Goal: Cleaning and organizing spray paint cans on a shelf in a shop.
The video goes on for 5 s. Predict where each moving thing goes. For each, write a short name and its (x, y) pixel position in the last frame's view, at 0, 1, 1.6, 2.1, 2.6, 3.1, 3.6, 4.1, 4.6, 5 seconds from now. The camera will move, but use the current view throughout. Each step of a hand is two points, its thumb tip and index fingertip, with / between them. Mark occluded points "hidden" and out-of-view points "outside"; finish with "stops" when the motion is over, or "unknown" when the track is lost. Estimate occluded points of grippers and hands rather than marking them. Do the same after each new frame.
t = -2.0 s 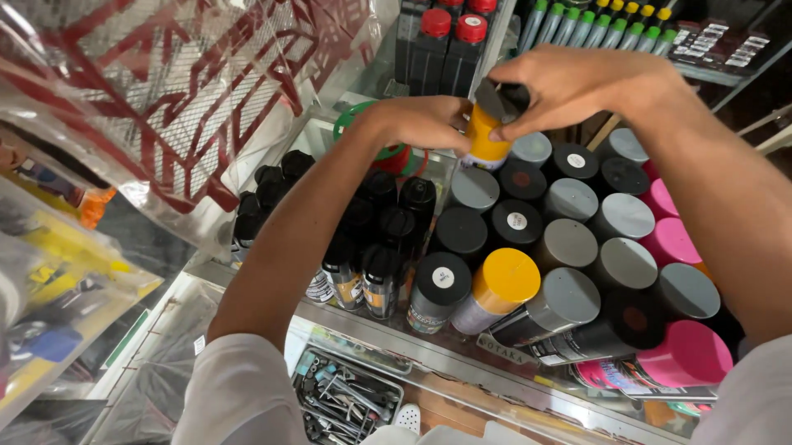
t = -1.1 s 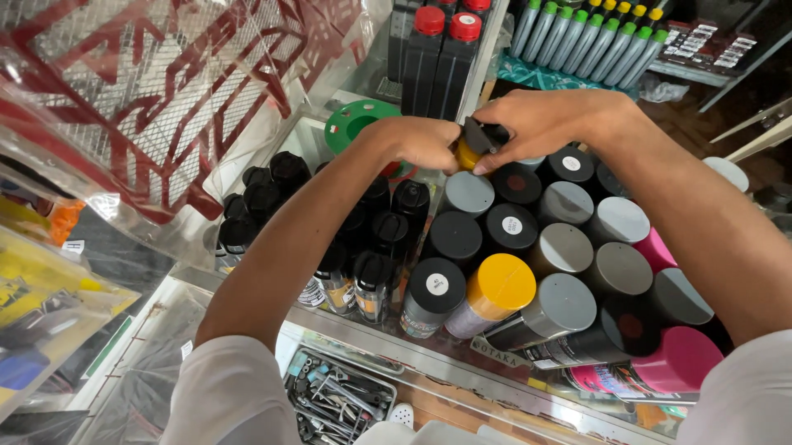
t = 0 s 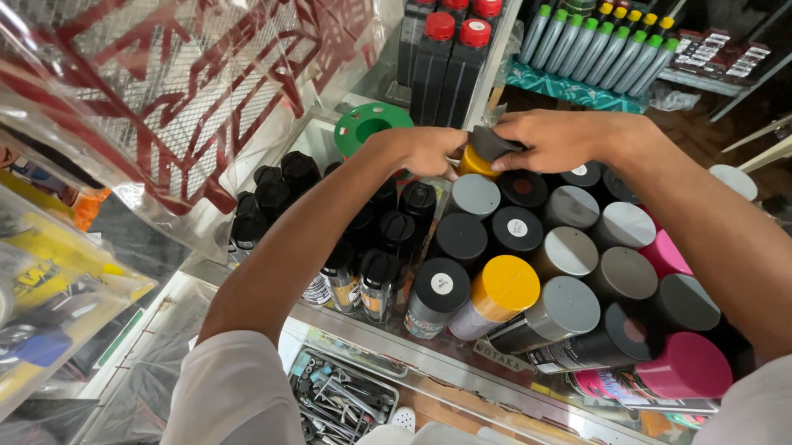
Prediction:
yellow-capped spray paint can: (493, 299) (511, 320) (494, 345) (521, 429) outside outside outside outside outside outside
dark cleaning cloth: (494, 143) (642, 364) outside outside outside outside outside outside outside outside
left hand: (455, 181)/(471, 159) (518, 347)/(522, 290) (510, 369)/(510, 322) outside outside outside outside outside outside outside
right hand: (498, 172)/(511, 157) (620, 372)/(622, 339) outside outside/(546, 416) outside outside outside outside outside outside

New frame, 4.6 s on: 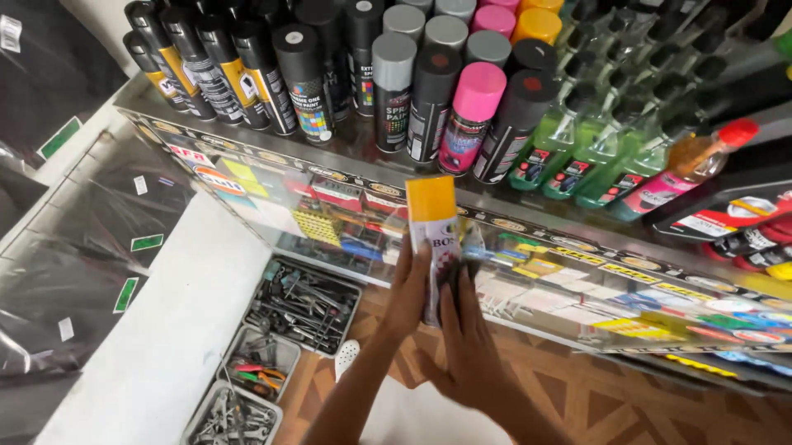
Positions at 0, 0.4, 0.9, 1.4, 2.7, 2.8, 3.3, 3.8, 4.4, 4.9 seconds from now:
yellow-capped spray paint can: (436, 247) (469, 254) (441, 248) (409, 244) (396, 239) (393, 245) (393, 244) (402, 241) (405, 237) (411, 234)
dark cleaning cloth: (455, 277) (494, 235) (469, 215) (431, 219) (414, 252) (412, 278) (415, 266) (413, 246) (414, 242) (426, 222)
left hand: (426, 250)/(430, 226) (466, 260)/(463, 235) (437, 259)/(443, 232) (404, 253)/(414, 241) (387, 247)/(399, 229) (393, 252)/(399, 230) (393, 248)/(397, 230) (392, 251)/(407, 237) (390, 243)/(404, 233) (402, 246)/(418, 236)
right hand: (421, 345)/(449, 283) (446, 311)/(483, 247) (428, 282)/(466, 219) (393, 282)/(426, 218) (375, 327)/(405, 261) (375, 345)/(408, 281) (376, 342)/(406, 273) (381, 321)/(402, 258) (380, 317)/(400, 255) (398, 297)/(412, 234)

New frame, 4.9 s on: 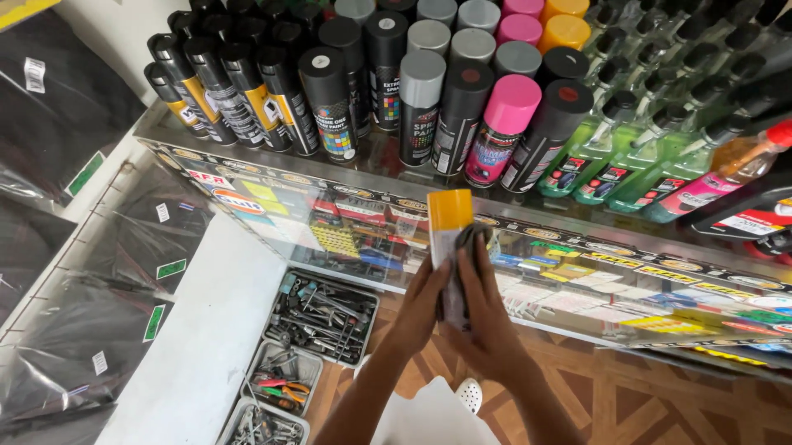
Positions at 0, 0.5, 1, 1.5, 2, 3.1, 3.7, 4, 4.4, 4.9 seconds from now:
yellow-capped spray paint can: (449, 253) (453, 274) (449, 271) (440, 272) (439, 273) (429, 279) (442, 271) (443, 262) (446, 278) (437, 276)
dark cleaning cloth: (469, 244) (478, 230) (473, 243) (466, 278) (454, 285) (457, 306) (468, 300) (466, 250) (472, 259) (466, 281)
left hand: (442, 267)/(455, 253) (446, 276)/(455, 258) (442, 269)/(452, 247) (413, 265)/(439, 265) (427, 279)/(428, 250) (427, 283)/(431, 262) (435, 274)/(445, 257) (438, 271)/(447, 254) (421, 274)/(441, 260) (426, 276)/(435, 259)
right hand: (444, 322)/(457, 257) (448, 305)/(470, 240) (446, 319)/(464, 254) (437, 348)/(458, 286) (433, 357)/(440, 298) (433, 374)/(452, 306) (440, 371)/(463, 304) (427, 333)/(450, 266) (447, 335)/(471, 267) (450, 357)/(458, 289)

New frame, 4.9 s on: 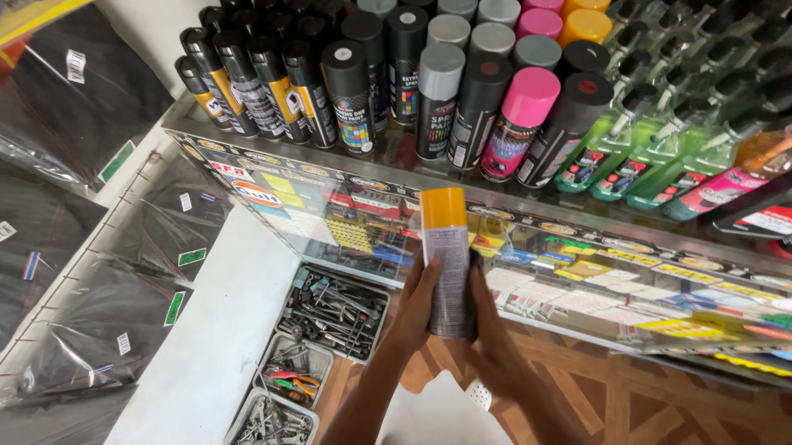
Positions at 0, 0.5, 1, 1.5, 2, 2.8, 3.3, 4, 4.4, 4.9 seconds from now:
yellow-capped spray paint can: (447, 262) (442, 260) (434, 257) (424, 253) (424, 239) (472, 286) (464, 278) (471, 297) (477, 271) (415, 185)
dark cleaning cloth: (475, 266) (464, 298) (454, 295) (458, 297) (470, 326) (451, 237) (497, 251) (453, 249) (529, 266) (499, 126)
left hand: (436, 261)/(446, 246) (428, 263)/(435, 243) (428, 267)/(428, 246) (430, 260)/(435, 251) (439, 260)/(424, 233) (491, 312)/(487, 277) (474, 317)/(462, 259) (463, 318)/(490, 295) (471, 327)/(456, 249) (419, 240)/(398, 171)
right hand: (457, 339)/(467, 272) (444, 363)/(454, 298) (437, 362)/(446, 294) (449, 340)/(460, 276) (502, 353)/(452, 303) (481, 269)/(493, 226) (479, 277)/(473, 219) (477, 293)/(485, 231) (464, 290)/(495, 229) (472, 99)/(477, 133)

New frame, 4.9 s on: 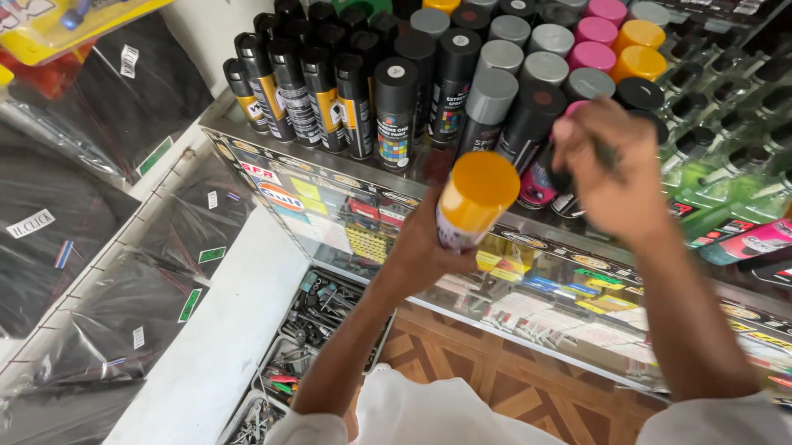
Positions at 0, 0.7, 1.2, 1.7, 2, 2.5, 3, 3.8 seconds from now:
yellow-capped spray paint can: (470, 205) (453, 130) (435, 119) (436, 121) (436, 119) (436, 116) (442, 108) (442, 108)
black spray paint can: (453, 85) (453, 85) (453, 85) (453, 85) (453, 85) (453, 85) (453, 85) (459, 38)
dark cleaning cloth: (582, 161) (476, 95) (455, 66) (445, 70) (444, 68) (447, 64) outside (461, 27)
left hand: (473, 262)/(459, 191) (444, 183)/(443, 121) (425, 107)/(422, 37) (422, 112)/(423, 19) (421, 109)/(418, 18) (428, 109)/(421, 21) (437, 113)/(437, 34) (445, 103)/(438, 38)
right hand: (557, 132)/(554, 165) (482, 127)/(447, 88) (467, 99)/(446, 63) (456, 102)/(439, 66) (458, 98)/(443, 67) (459, 96)/(440, 47) (477, 20)/outside (456, 52)/(473, 18)

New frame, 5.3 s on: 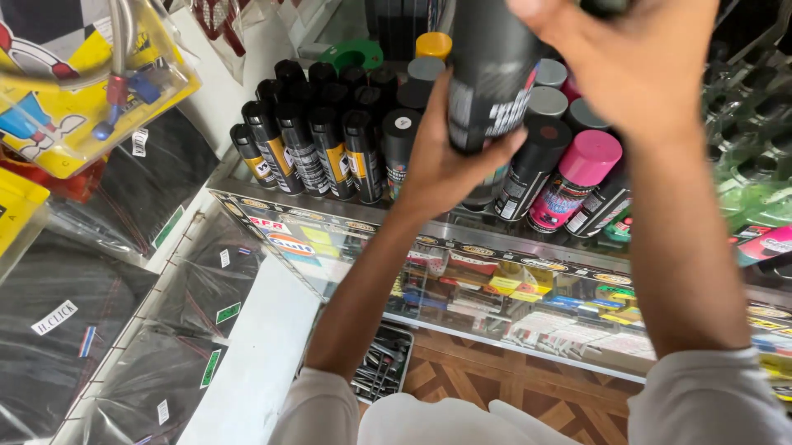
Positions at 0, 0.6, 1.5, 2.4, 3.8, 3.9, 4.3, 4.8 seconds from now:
black spray paint can: (493, 72) (537, 292) (541, 316) (559, 320) (552, 319) (537, 308) (562, 328) (570, 327)
dark cleaning cloth: hidden (607, 266) (580, 332) (606, 336) (583, 313) (588, 311) (606, 301) hidden
left hand: (520, 143)/(488, 68) (546, 308)/(528, 271) (540, 329)/(545, 311) (560, 334)/(559, 313) (533, 327)/(544, 315) (526, 325)/(531, 308) (551, 338)/(556, 315) (563, 337)/(566, 316)

